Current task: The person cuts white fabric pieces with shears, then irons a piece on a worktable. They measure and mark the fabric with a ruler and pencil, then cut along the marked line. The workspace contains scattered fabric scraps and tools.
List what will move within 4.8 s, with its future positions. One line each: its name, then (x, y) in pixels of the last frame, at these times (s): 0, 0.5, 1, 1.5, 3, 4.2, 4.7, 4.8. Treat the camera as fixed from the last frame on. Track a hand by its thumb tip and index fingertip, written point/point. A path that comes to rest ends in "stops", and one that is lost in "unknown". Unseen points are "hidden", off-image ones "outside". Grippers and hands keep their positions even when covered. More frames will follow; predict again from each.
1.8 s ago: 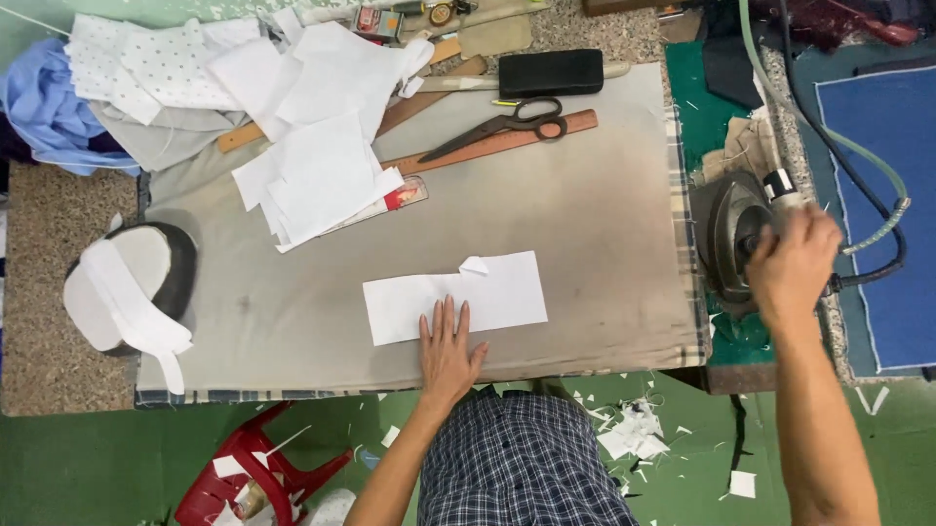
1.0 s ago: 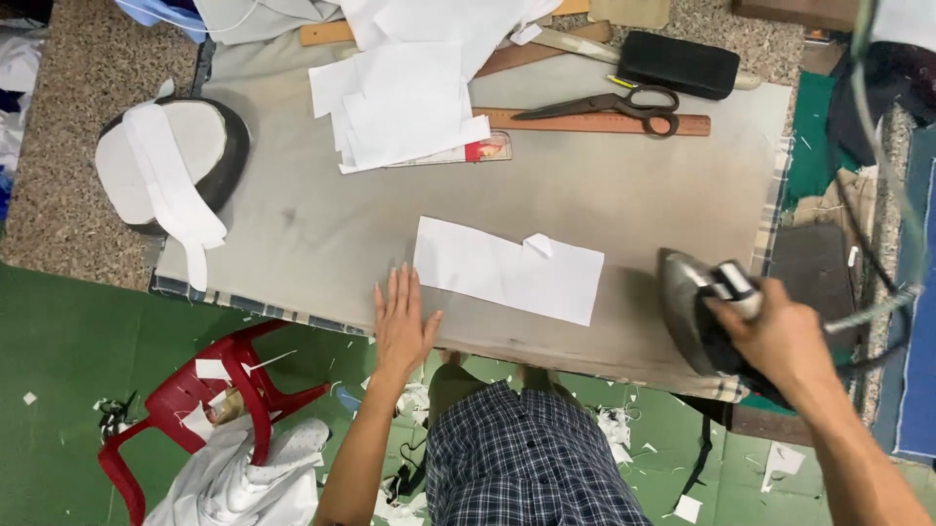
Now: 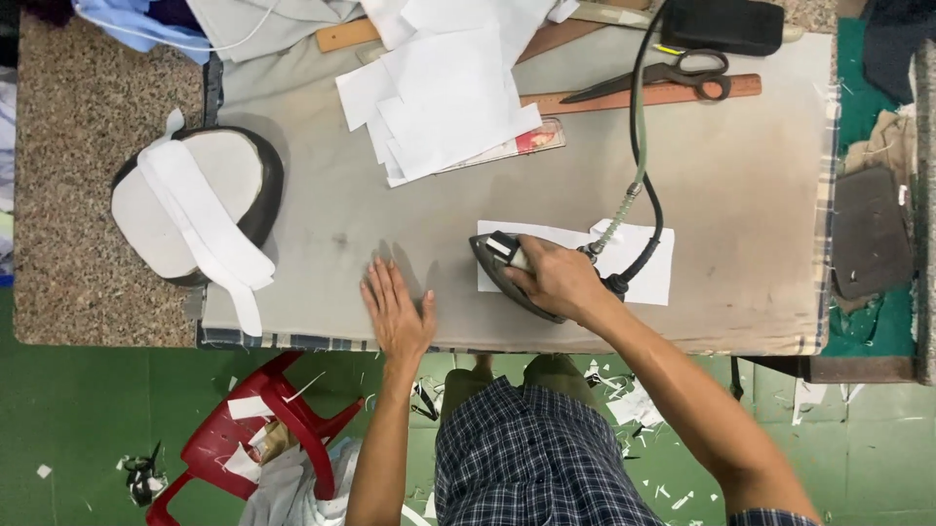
steam iron: (521, 273) (598, 284) (631, 258) (625, 258) (574, 274) (474, 256) (580, 281) (598, 273)
left hand: (432, 292)/(395, 262) (557, 306)/(528, 261) (557, 304)/(526, 261) (523, 296)/(490, 257) (529, 267)/(494, 230) (389, 269)/(342, 233) (509, 270)/(481, 226) (508, 271)/(480, 227)
right hand: (509, 275)/(520, 247) (585, 294)/(610, 278) (633, 251)/(661, 241) (623, 246)/(649, 231) (556, 285)/(576, 272) (434, 273)/(462, 256) (573, 267)/(600, 273) (599, 258)/(627, 268)

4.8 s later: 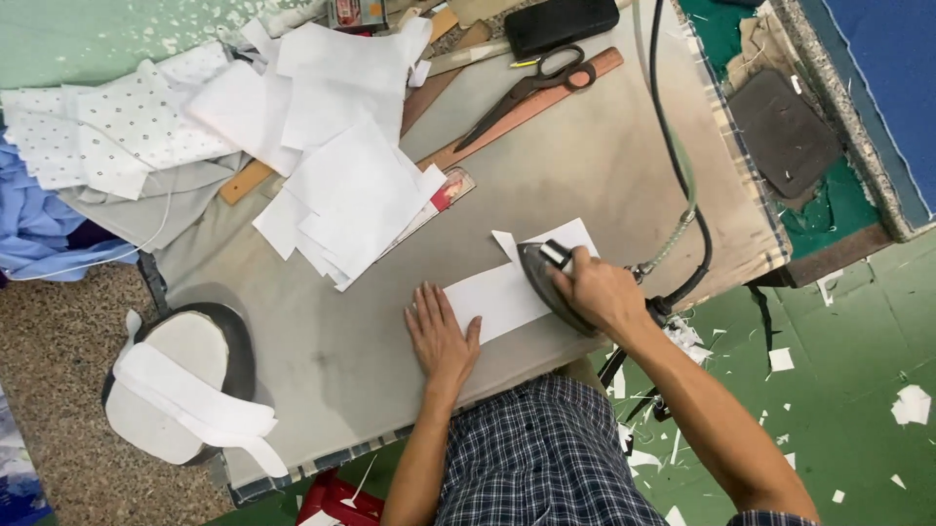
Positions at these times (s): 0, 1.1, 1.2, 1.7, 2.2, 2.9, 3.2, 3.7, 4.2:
steam iron: (559, 283) (786, 126) (798, 128) stops
clear ruler with red label: (440, 199) (440, 199) (440, 199) (440, 199) (433, 227) (537, 231) (556, 277) stops
left hand: (480, 317)/(439, 289) (648, 281)/(619, 246) (642, 284)/(614, 249) (499, 319)/(460, 294) (420, 314)/(386, 285) (406, 305)/(373, 282) (384, 287)/(351, 275) (487, 389)/(453, 393) (539, 369)/(502, 365)
right hand: (548, 279)/(578, 273) (814, 133)/(850, 85) (831, 151)/(862, 101) (545, 215)/(536, 199) (471, 246)/(471, 221) (581, 246)/(583, 244) (614, 260)/(609, 250) (531, 71)/(527, 73) (492, 52)/(496, 42)

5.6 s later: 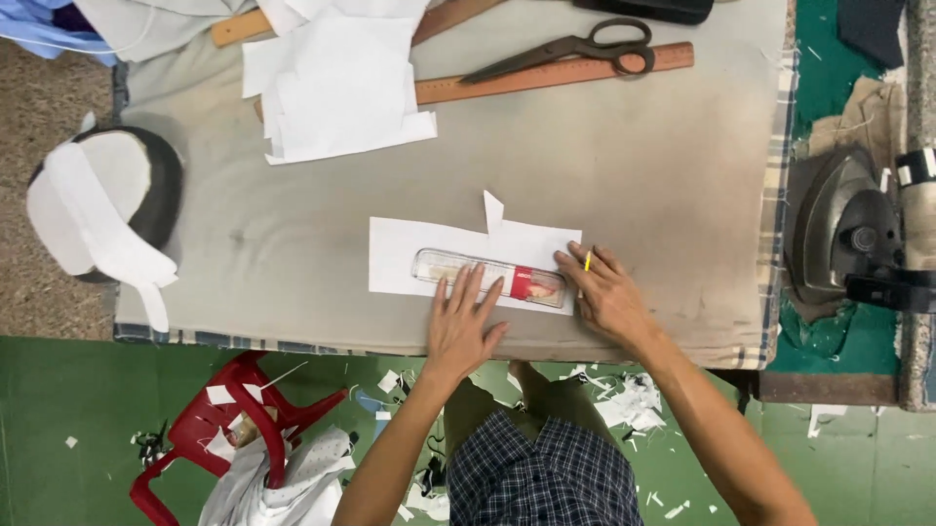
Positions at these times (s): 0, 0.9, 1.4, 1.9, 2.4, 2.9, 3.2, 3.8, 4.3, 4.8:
short yellow pencil: (588, 260) (597, 252) (590, 272) (596, 275) (599, 274) (601, 273) (618, 275) (615, 273) (602, 276) (599, 276)
left hand: (510, 321)/(504, 279) (443, 313)/(411, 283) (441, 316)/(420, 289) (442, 315)/(422, 289) (444, 315)/(422, 288) (444, 315)/(421, 287) (441, 314)/(417, 288) (441, 315)/(420, 291) (435, 313)/(409, 280) (444, 317)/(415, 280)
right hand: (575, 282)/(561, 263) (569, 271)/(567, 257) (553, 303)/(556, 274) (554, 303)/(561, 279) (556, 303)/(564, 280) (556, 303)/(564, 279) (578, 290)/(581, 264) (587, 285)/(582, 268) (585, 291)/(570, 270) (574, 296)/(568, 272)

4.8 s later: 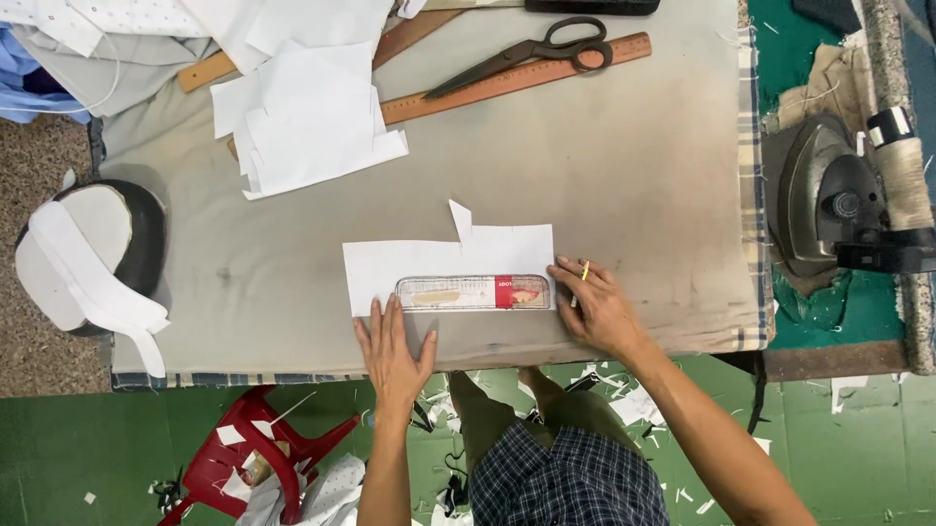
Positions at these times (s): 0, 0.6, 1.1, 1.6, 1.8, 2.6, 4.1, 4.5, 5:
clear ruler with red label: (472, 294) (474, 290) (472, 295) (474, 293) (473, 293) (469, 292) (451, 293) (469, 293) (472, 294)
short yellow pencil: (584, 273) (585, 270) (585, 271) (585, 273) (585, 275) (489, 255) (424, 271) hidden hidden
left hand: (434, 332)/(400, 298) (435, 331)/(402, 299) (502, 357)/(478, 322) (516, 343)/(495, 299) (517, 342)/(496, 299) (518, 344)/(497, 302) (519, 341)/(508, 300) (515, 337)/(506, 300) (525, 338)/(511, 301)
right hand: (560, 295)/(552, 272) (549, 305)/(552, 272) (555, 298)/(552, 272) (564, 293)/(551, 270) (565, 290)/(548, 268) (484, 259)/(490, 253) (429, 271)/(425, 270) (501, 274)/(508, 283) (518, 267)/(526, 282)

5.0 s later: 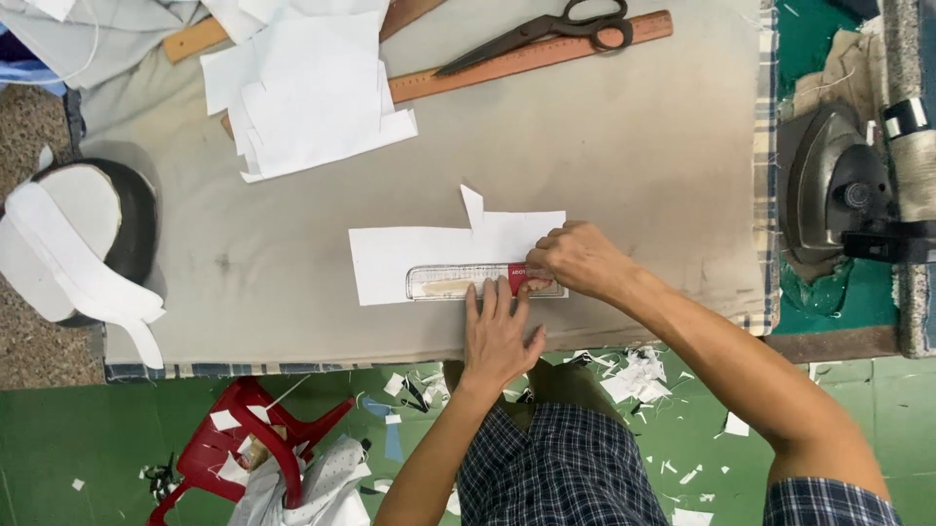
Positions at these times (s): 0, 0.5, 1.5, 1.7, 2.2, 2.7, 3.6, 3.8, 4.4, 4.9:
clear ruler with red label: (486, 282) (484, 282) (536, 278) (536, 280) (534, 281) (536, 277) (487, 281) stops
short yellow pencil: hidden hidden (494, 332) (425, 320) hidden hidden (555, 247) (538, 225) stops
left hand: (540, 326)/(526, 289) (540, 331)/(541, 290) (514, 289)/(537, 288) (520, 290)/(538, 285) (512, 287)/(540, 283) (505, 283)/(532, 287) (530, 321)/(531, 281) stops
right hand: (535, 255)/(542, 270) (543, 261)/(546, 269) (495, 342)/(492, 339) (431, 328)/(430, 328) (424, 315)/(427, 327) (506, 310)/(506, 305) (569, 251)/(563, 243) (553, 240)/(541, 230) (549, 271)/(536, 237) (547, 270)/(537, 235)

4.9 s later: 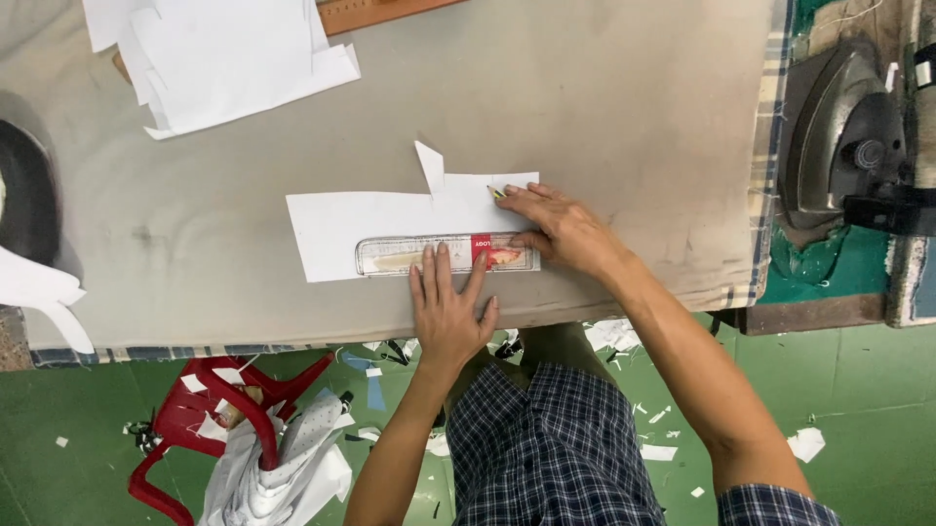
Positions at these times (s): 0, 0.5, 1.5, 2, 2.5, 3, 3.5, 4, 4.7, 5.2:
left hand: (492, 296)/(486, 254) (491, 296)/(482, 253) (460, 298)/(430, 255) stops

